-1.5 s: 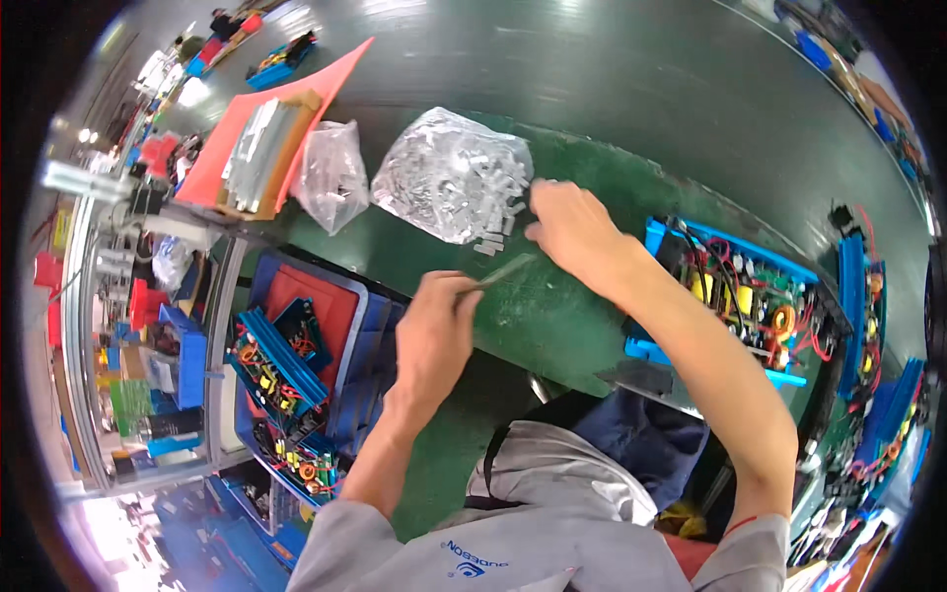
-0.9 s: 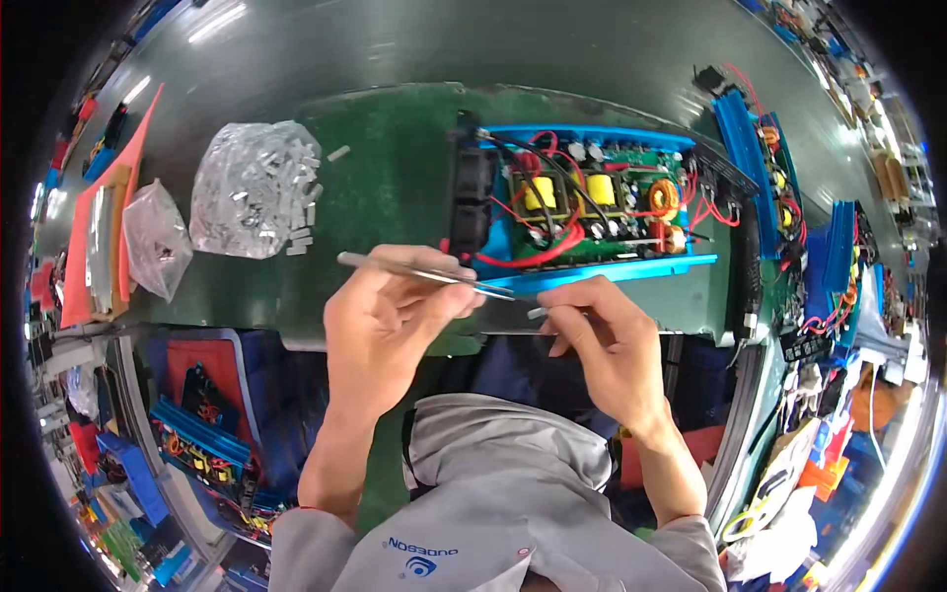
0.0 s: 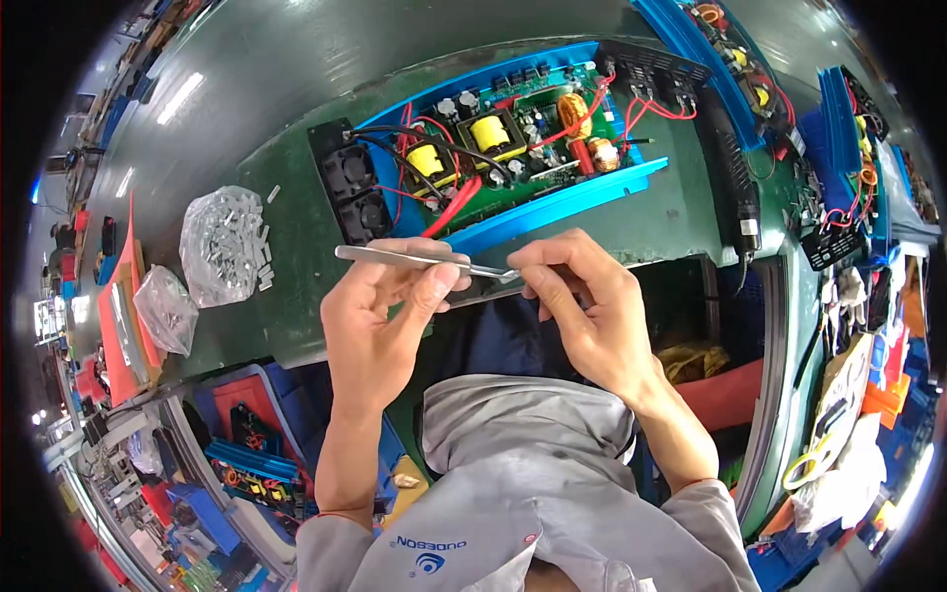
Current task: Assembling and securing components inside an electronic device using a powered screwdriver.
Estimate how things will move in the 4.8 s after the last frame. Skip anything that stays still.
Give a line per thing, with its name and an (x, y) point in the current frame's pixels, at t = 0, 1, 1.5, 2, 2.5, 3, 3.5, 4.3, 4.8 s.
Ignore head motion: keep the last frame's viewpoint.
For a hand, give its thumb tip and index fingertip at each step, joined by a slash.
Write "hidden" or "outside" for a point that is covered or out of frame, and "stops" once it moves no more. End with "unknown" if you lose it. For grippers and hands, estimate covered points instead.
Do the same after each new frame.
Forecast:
metal tweezers: (419, 260) (415, 190) (411, 193) (402, 177) (453, 234) hidden hidden (511, 275) (363, 271)
black electric screwdriver: (737, 185) (564, 334) (559, 328) (550, 322) (564, 355) (568, 347) (564, 354) (579, 351) (718, 179)
left hand: (441, 269)/(438, 252) (451, 198)/(446, 185) (451, 200)/(442, 183) (444, 188)/(436, 177) (472, 229)/(467, 208) (476, 222)/(475, 205) (472, 258)/(486, 208) (484, 253)/(490, 209) (391, 225)/(374, 228)
right hand: (532, 273)/(518, 262) (556, 397)/(572, 362) (586, 366)/(565, 348) (585, 343)/(541, 358) (610, 354)/(538, 402) (594, 395)/(549, 397) (620, 359)/(541, 401) (625, 355)/(557, 384) (728, 233)/(743, 208)

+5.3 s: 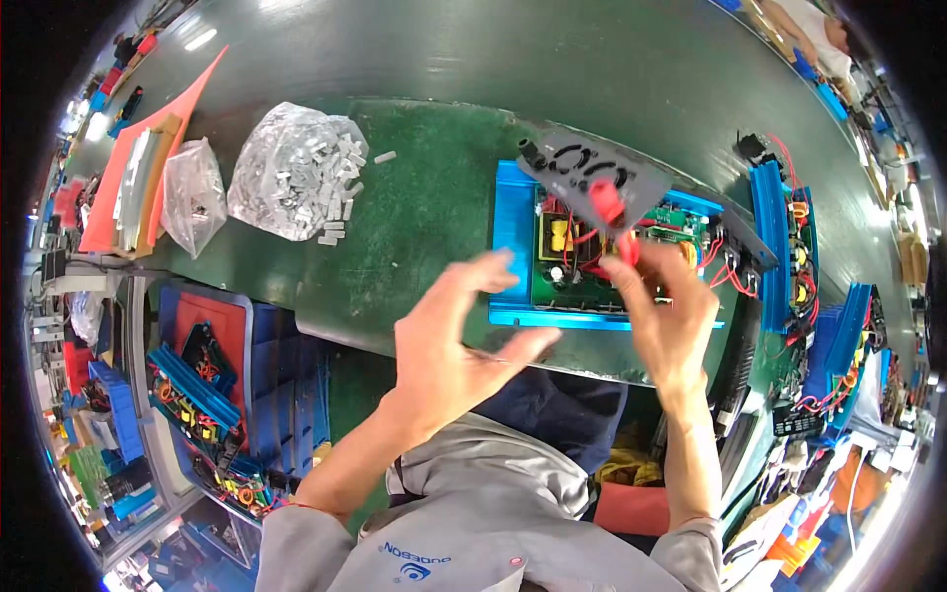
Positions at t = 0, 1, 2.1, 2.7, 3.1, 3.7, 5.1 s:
black electric screwdriver: (738, 363) (753, 342) (590, 401) (584, 403) (589, 416) (596, 417) (599, 423)
black end panel with twin fans: (592, 175) (618, 157) stops
left hand: (531, 322)/(513, 272) (406, 191)/(394, 170) (592, 276)/(600, 267) (585, 273)/(595, 267) (581, 292)/(591, 283) (570, 310)/(593, 295) (335, 197)/(323, 189)
right hand: (604, 266)/(623, 251) (728, 339)/(750, 325) (604, 438)/(577, 421) (607, 428)/(562, 436) (623, 430)/(551, 444) (633, 428)/(552, 456) (622, 446)/(572, 432)

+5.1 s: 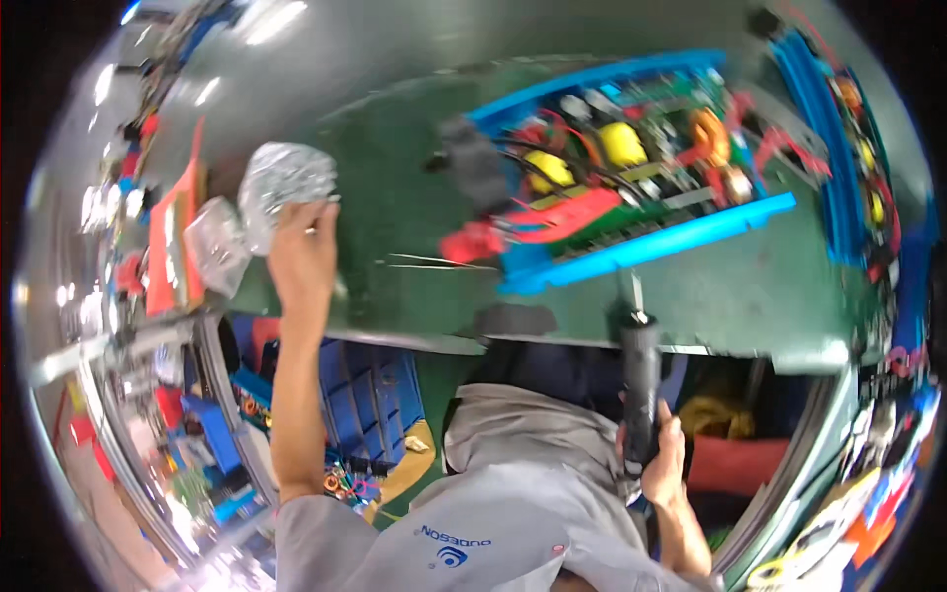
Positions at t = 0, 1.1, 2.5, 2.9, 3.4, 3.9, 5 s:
metal tweezers: (441, 262) hidden (420, 235) (625, 42) hidden hidden hidden
black electric screwdriver: (639, 397) (596, 381) (741, 392) (821, 313) stops
blue inverter chassis with circuit board: (621, 166) (621, 166) (621, 166) (630, 161) (663, 196) (667, 212) (643, 195)
black end panel with twin fans: (473, 181) (473, 181) (473, 181) (473, 181) (660, 320) (837, 254) (802, 198)
left hand: (326, 208)/(318, 204) (499, 232)/(508, 218) (384, 238)/(389, 227) (632, 65)/(569, 58) (598, 137)/(568, 183) (610, 248)/(634, 283) (319, 223)/(312, 223)
right hand: (672, 421)/(625, 401) (640, 400)/(584, 413) (716, 433)/(715, 410) (788, 377)/(827, 351) (708, 440)/(704, 414) (810, 285)/(849, 232) (725, 341)/(742, 320)

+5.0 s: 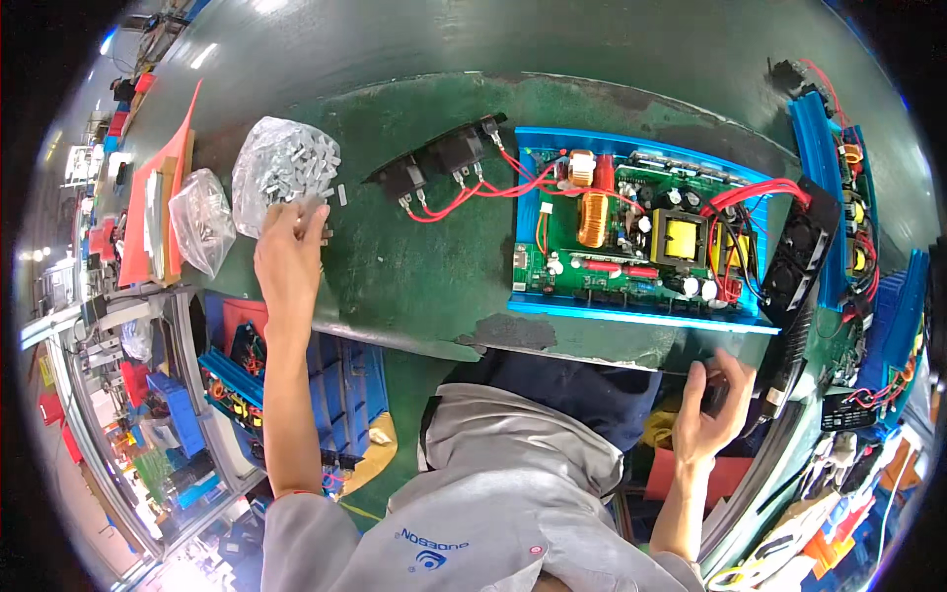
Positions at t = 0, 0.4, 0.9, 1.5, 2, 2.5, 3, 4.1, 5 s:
metal tweezers: hidden hidden hidden (564, 348) (639, 351) (644, 348) (623, 268) (633, 254) (647, 312)
black electric screwdriver: (793, 348) (793, 348) (793, 348) (793, 348) (793, 348) (793, 348) (695, 407) (631, 394) (646, 427)
small metal clamp piece: hidden hidden hidden (601, 347) (688, 381) (692, 386) hidden hidden hidden
left hand: (313, 212)/(304, 210) (276, 229)/(266, 215) (284, 221)/(276, 218) (571, 352)/(576, 330) (656, 360)/(645, 348) (659, 359)/(653, 337) (642, 275)/(644, 259) (651, 268)/(651, 253) (656, 312)/(669, 301)
right hand: (699, 367)/(717, 350) (645, 378)/(663, 358) (620, 385)/(632, 371) (593, 387)/(612, 354) (697, 390)/(691, 374) (742, 388)/(761, 378) (647, 457)/(662, 433) (644, 440)/(622, 419) (680, 441)/(605, 449)

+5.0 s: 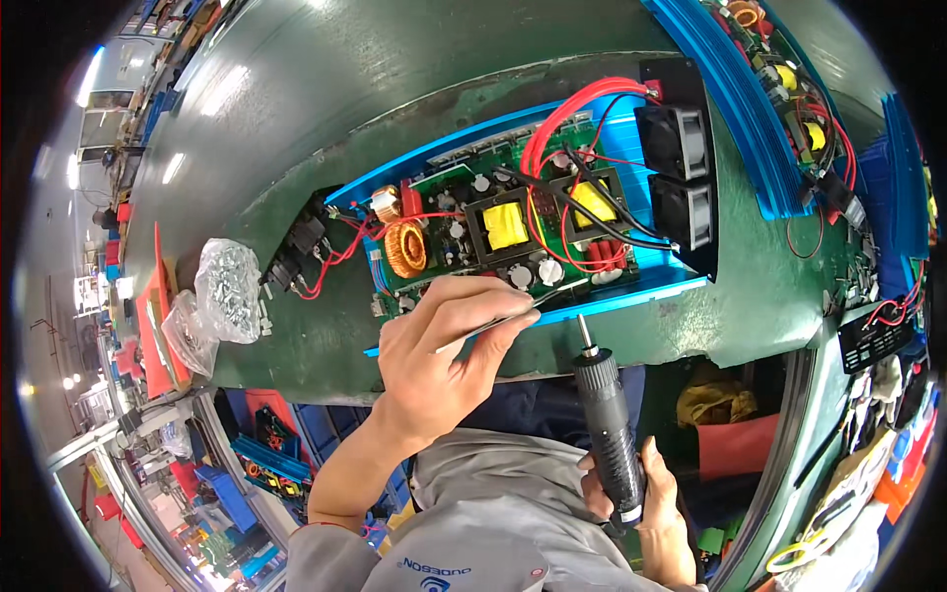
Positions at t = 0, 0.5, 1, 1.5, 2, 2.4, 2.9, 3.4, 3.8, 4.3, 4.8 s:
metal tweezers: (500, 318) (402, 418) (574, 381) (555, 379) (311, 333) stops
black electric screwdriver: (608, 429) (602, 429) (599, 430) (608, 424) (635, 413) (560, 412) (556, 411) (563, 423) (576, 429) (577, 429) (608, 405)
left hand: (523, 312)/(515, 299) (474, 331)/(490, 305) (527, 340)/(554, 290) (516, 335)/(543, 293) (289, 301)/(279, 293) (231, 273)/(231, 272) (448, 274)/(457, 250) (484, 278)/(488, 268) (496, 299)/(496, 286) (479, 338)/(518, 306) (503, 306)/(512, 271)
right hand: (658, 435)/(572, 461) (608, 482)/(579, 455) (648, 454)/(579, 458) (653, 435)/(571, 441) (665, 439)/(625, 417) (594, 452)/(578, 415) (582, 448)/(569, 414) (606, 435)/(547, 442) (625, 431)/(542, 448) (631, 442)/(552, 446) (651, 420)/(575, 417)

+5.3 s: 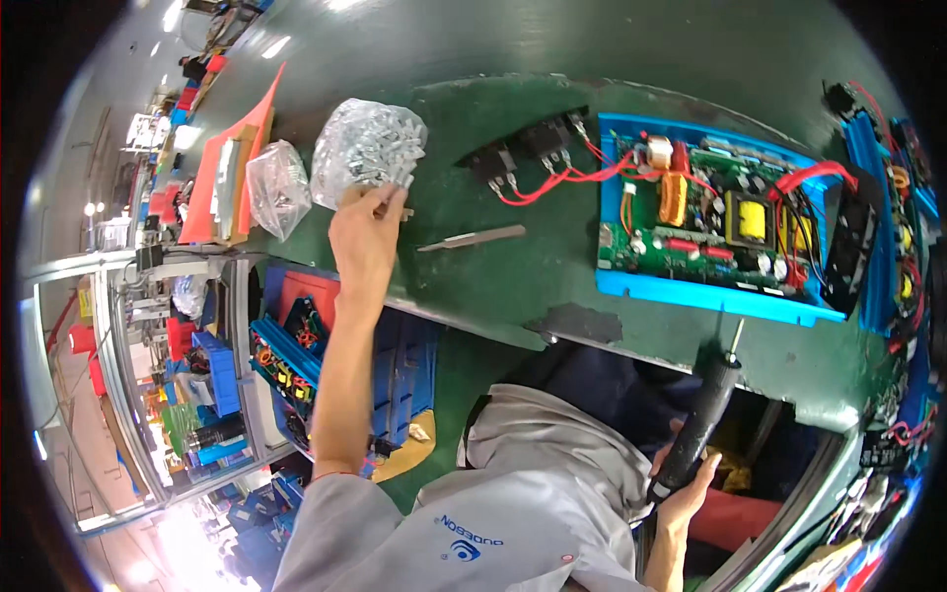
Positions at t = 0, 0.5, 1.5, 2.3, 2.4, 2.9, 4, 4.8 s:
black electric screwdriver: (695, 426) (655, 411) (644, 390) (645, 425) (649, 428) (640, 427) (636, 393) (628, 393)
left hand: (397, 196)/(389, 190) (377, 149)/(366, 142) (512, 139)/(504, 119) (668, 279)/(682, 269) (671, 279)/(686, 267) (653, 308)/(681, 284) (367, 137)/(366, 131) (648, 240)/(653, 231)
right hand: (719, 454)/(672, 424) (681, 450)/(645, 425) (677, 435)/(637, 416) (686, 441)/(603, 440) (688, 441)/(603, 445) (681, 445)/(609, 434) (659, 439)/(636, 412) (664, 427)/(611, 413)

